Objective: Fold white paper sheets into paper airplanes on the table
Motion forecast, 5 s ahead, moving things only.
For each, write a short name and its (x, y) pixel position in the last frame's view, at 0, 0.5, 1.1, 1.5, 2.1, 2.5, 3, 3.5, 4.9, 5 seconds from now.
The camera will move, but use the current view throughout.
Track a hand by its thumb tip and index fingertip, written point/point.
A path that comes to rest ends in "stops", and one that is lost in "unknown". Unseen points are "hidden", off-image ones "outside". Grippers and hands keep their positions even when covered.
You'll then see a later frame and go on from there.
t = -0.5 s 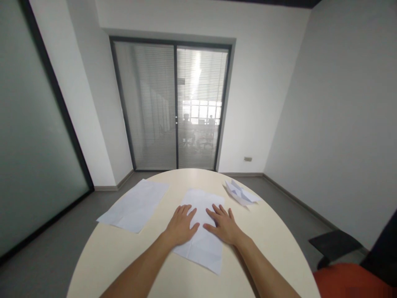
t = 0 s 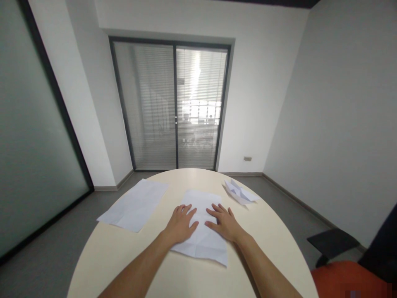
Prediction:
white paper sheet: (202, 225) (206, 230) (208, 239) (206, 245) (210, 240) (206, 233) (205, 232) (204, 229) (203, 220) (203, 219)
left hand: (197, 222)/(197, 209) (202, 231)/(202, 215) (202, 227)/(204, 221) (199, 225)/(200, 212) (206, 236)/(208, 217) (201, 226)/(200, 211) (200, 229)/(201, 213) (200, 225)/(201, 214) (187, 211)/(191, 210) (185, 209)/(189, 207)

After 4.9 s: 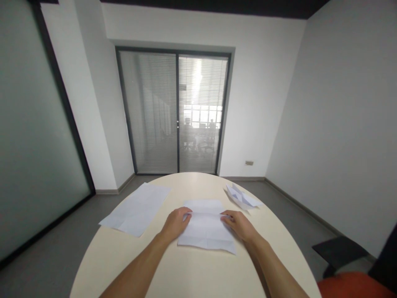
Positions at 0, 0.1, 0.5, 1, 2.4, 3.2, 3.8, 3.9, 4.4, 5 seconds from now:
white paper sheet: (205, 224) (205, 223) (204, 216) (204, 201) (204, 226) (204, 227) stops
left hand: (189, 215)/(193, 214) (187, 213)/(191, 212) (185, 205)/(188, 205) (186, 206)/(188, 204) (201, 232)/(200, 215) (203, 236)/(201, 216) (204, 232)/(200, 215) (204, 232)/(200, 214) (200, 228)/(198, 213) (199, 228)/(196, 213)
right hand: (222, 217)/(219, 217) (224, 216)/(222, 216) (228, 205)/(226, 205) (230, 206)/(226, 205) (208, 226)/(208, 212) (205, 226)/(204, 213) (209, 222)/(213, 210) (209, 221)/(212, 209) (210, 225)/(209, 212) (214, 225)/(213, 213)

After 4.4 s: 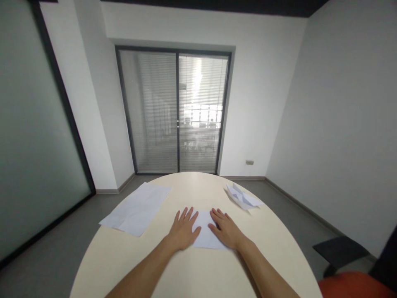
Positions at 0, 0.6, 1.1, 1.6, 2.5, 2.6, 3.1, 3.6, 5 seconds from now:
white paper sheet: (205, 228) (206, 229) (206, 232) (206, 232) (204, 227) (204, 226) (204, 225) (202, 222) (203, 216)
left hand: (200, 228)/(198, 213) (199, 228)/(197, 213) (200, 232)/(200, 213) (194, 223)/(198, 210) (198, 224)/(200, 213) (200, 227)/(200, 214) (197, 223)/(193, 211) (195, 223)/(187, 208) (201, 226)/(204, 222)
right hand: (210, 225)/(210, 212) (214, 225)/(214, 213) (214, 225)/(211, 213) (218, 218)/(210, 212) (208, 227)/(204, 215) (208, 226)/(205, 215) (214, 222)/(211, 213) (212, 227)/(212, 212) (210, 235)/(207, 218)

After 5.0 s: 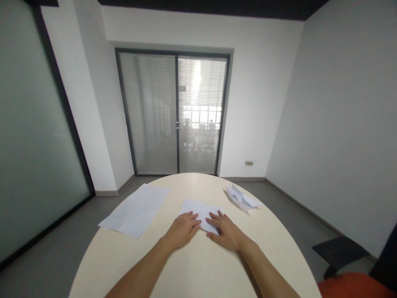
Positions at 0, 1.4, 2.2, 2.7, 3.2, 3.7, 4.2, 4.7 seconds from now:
white paper sheet: (202, 217) (199, 213) (199, 213) (205, 208) (203, 220) (202, 230) (207, 226) (199, 215)
left hand: (199, 227)/(203, 223) (196, 224)/(198, 224) (195, 225)/(198, 223) (189, 211)/(189, 209) (183, 204)/(181, 200) (184, 215)/(188, 213) (197, 228)/(198, 227) (204, 234)/(202, 223)
right hand: (209, 236)/(206, 219) (216, 219)/(212, 210) (216, 216)/(213, 212) (220, 207)/(219, 207) (223, 204)/(222, 203) (212, 221)/(210, 217) (215, 220)/(214, 215) (205, 235)/(203, 219)

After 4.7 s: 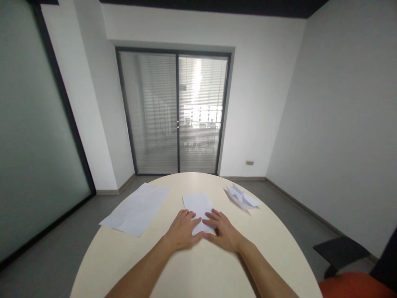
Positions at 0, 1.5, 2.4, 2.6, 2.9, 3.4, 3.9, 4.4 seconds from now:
left hand: (205, 233)/(203, 222) (196, 222)/(202, 220) (203, 235)/(211, 227) (203, 237)/(211, 227) (205, 235)/(211, 234) (206, 237)/(212, 229) (205, 238)/(211, 229) (206, 243)/(210, 227)
right hand: (206, 234)/(204, 219) (208, 227)/(203, 214) (209, 225)/(209, 213) (210, 224)/(209, 213) (211, 224)/(209, 213) (211, 222)/(206, 217) stops

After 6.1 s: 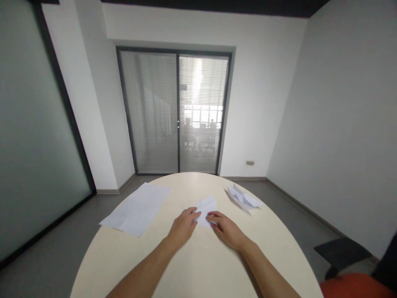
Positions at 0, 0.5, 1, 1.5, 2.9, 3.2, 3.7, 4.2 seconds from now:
left hand: (195, 222)/(201, 213) (199, 226)/(202, 220) (204, 236)/(204, 219) (204, 237)/(204, 219) (201, 226)/(202, 212) (203, 227)/(202, 211) (202, 225)/(203, 212) (201, 223)/(199, 208)
right hand: (213, 225)/(205, 219) (209, 233)/(203, 238) (210, 229)/(209, 215) (205, 229)/(205, 214) (205, 219)/(203, 210) (206, 219)/(209, 207) (205, 222)/(205, 209) unknown

